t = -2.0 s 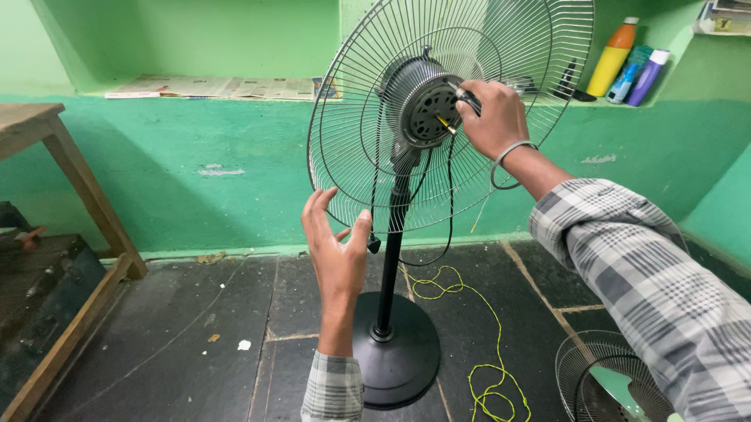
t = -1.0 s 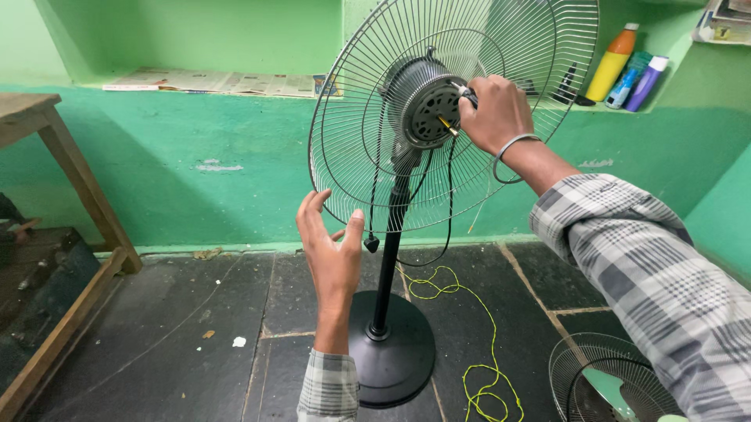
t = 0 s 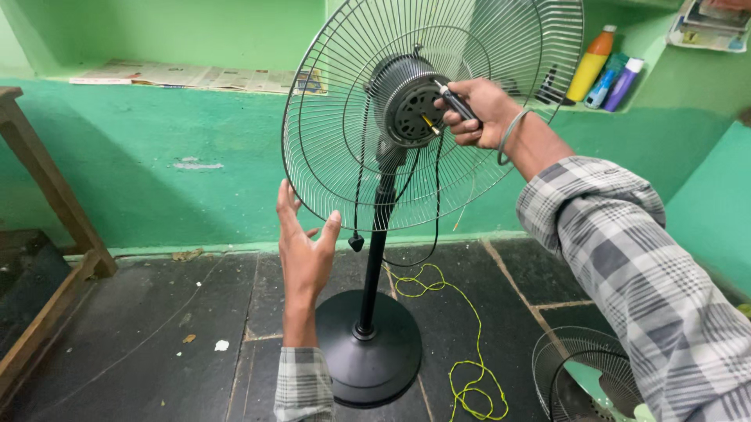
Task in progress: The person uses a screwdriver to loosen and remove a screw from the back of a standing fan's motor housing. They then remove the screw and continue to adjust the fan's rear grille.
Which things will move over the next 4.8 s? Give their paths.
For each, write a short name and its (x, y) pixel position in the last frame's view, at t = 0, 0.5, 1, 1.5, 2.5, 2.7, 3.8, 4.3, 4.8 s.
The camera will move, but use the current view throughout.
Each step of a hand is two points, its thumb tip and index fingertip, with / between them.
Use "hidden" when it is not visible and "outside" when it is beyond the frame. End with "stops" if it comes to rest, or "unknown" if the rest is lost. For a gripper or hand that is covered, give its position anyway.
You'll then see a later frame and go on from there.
black-handled screwdriver: (455, 103) (454, 92) (456, 87) (456, 90) (455, 93) (452, 98) (456, 88) stops
left hand: (336, 214)/(281, 179) (347, 220)/(297, 179) (349, 218)/(294, 177) (351, 219)/(296, 177) (354, 219)/(300, 177) (346, 216)/(301, 178) (323, 213)/(312, 201) stops
right hand: (454, 85)/(442, 105) (446, 82)/(448, 104) (451, 85)/(459, 104) (443, 92)/(466, 103) (449, 88)/(464, 110) (450, 90)/(457, 115) (447, 88)/(469, 110) (451, 88)/(468, 107) (445, 86)/(468, 92)

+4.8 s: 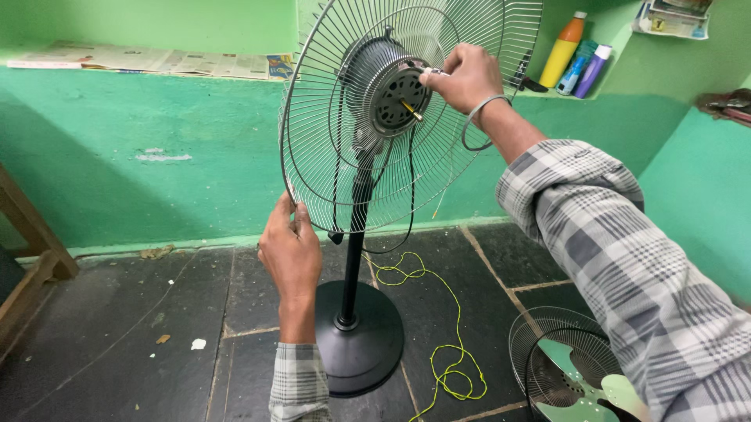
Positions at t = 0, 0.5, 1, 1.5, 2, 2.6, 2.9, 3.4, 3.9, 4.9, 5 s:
left hand: (302, 207)/(288, 194) (302, 208)/(290, 193) (302, 208)/(289, 194) (304, 207)/(290, 193) (305, 208)/(290, 194) (305, 207)/(291, 193) (306, 208)/(292, 193) (308, 209)/(291, 194) (306, 203)/(295, 193) (298, 181)/(305, 216) (298, 182)/(307, 216)
right hand: (423, 73)/(446, 79) (423, 74)/(445, 86) (424, 74)/(445, 94) (436, 70)/(432, 103) (436, 71)/(438, 101) (419, 75)/(444, 84) (429, 69)/(443, 99) (424, 74)/(446, 92) (424, 77)/(449, 94) stops

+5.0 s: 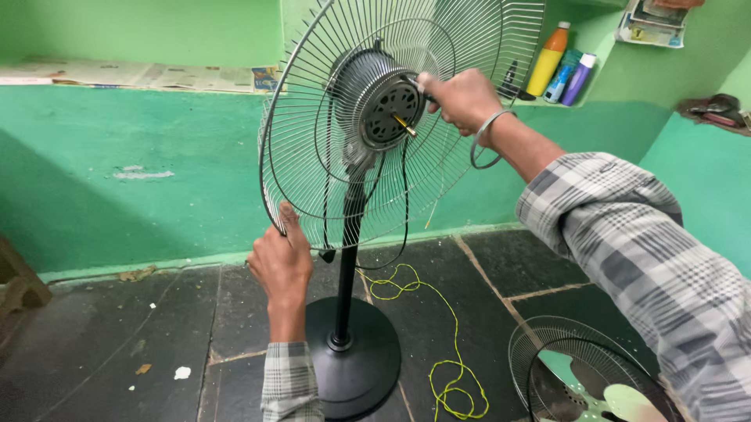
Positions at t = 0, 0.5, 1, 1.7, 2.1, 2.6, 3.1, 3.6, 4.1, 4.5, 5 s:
left hand: (286, 203)/(297, 237) (278, 194)/(289, 217) (276, 195)/(291, 214) (273, 195)/(286, 213) (274, 195)/(288, 216) (275, 194)/(288, 220) (274, 195)/(291, 227) (275, 194)/(291, 220) stops
right hand: (424, 76)/(439, 111) (430, 83)/(442, 113) (429, 85)/(436, 112) (426, 87)/(437, 117) (425, 87)/(437, 115) (429, 84)/(439, 115) (424, 89)/(438, 112) (427, 83)/(434, 108) (434, 86)/(434, 113) (436, 85)/(437, 113) (422, 94)/(443, 113)

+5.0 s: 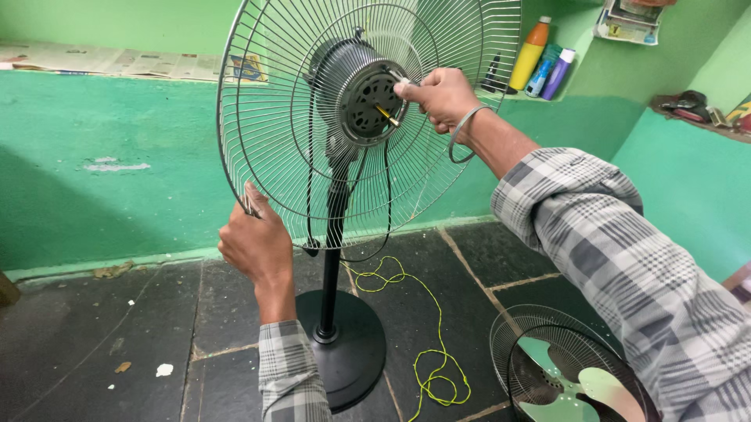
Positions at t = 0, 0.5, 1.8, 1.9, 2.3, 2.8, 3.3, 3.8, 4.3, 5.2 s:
black-handled screwdriver: (411, 86) (415, 96) (417, 92) (417, 92) (417, 94) (418, 96) (419, 95) (416, 91) (411, 86) (404, 58)
right hand: (399, 82)/(420, 102) (409, 72)/(418, 104) (409, 73)/(421, 101) (404, 75)/(425, 99) (404, 74)/(428, 98) (415, 72)/(419, 105) (406, 75)/(420, 104) (406, 75)/(422, 101) (395, 74)/(421, 93) (386, 62)/(399, 58)

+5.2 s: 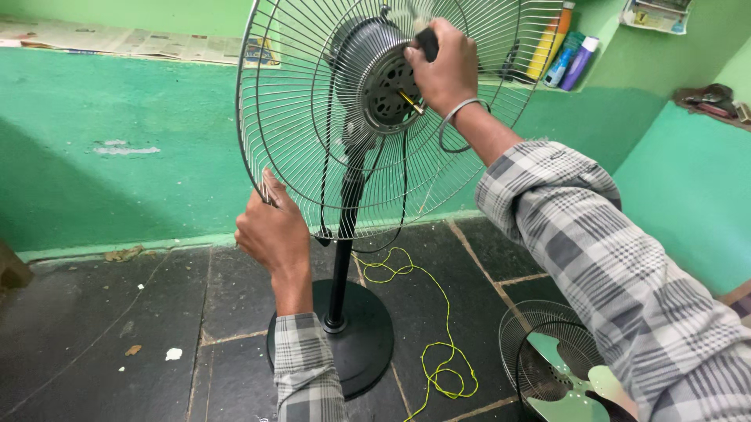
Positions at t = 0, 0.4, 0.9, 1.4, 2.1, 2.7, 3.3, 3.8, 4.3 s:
black-handled screwdriver: (426, 41) (436, 38) (432, 48) (433, 38) (447, 164) (436, 367) outside (434, 330) (499, 307)
silver wire rear fan grille: (394, 90) (391, 87) (390, 87) (392, 87) (400, 116) (380, 171) (388, 165) (395, 159) (419, 138)
left hand: (266, 172)/(284, 202) (264, 171)/(278, 198) (264, 173)/(283, 202) (264, 171)/(281, 200) (275, 169)/(272, 186) (277, 198)/(273, 220) unknown
right hand: (407, 46)/(421, 41) (413, 46)/(412, 66) (409, 45)/(424, 58) (408, 49)/(417, 58) (424, 158)/(437, 162) (425, 366)/(432, 366) outside (423, 329)/(418, 338) (489, 285)/(480, 291)

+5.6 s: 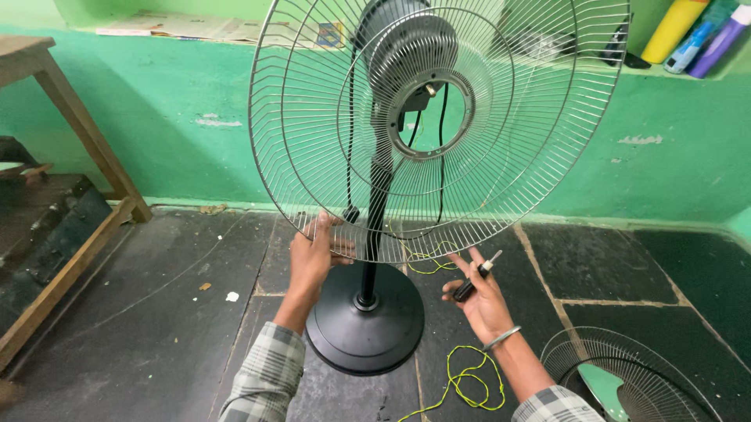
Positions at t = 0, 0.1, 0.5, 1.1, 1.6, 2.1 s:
black-handled screwdriver: (473, 281) (475, 279) (481, 280) (479, 291) (481, 290) (492, 291)
silver wire rear fan grille: (432, 114) (435, 114) (433, 112) (449, 121) (430, 115) (437, 103)
right hand: (476, 263)/(472, 245) (478, 263)/(477, 244) (486, 265)/(484, 242) (483, 274)/(484, 252) (487, 271)/(484, 247) (493, 269)/(488, 244)

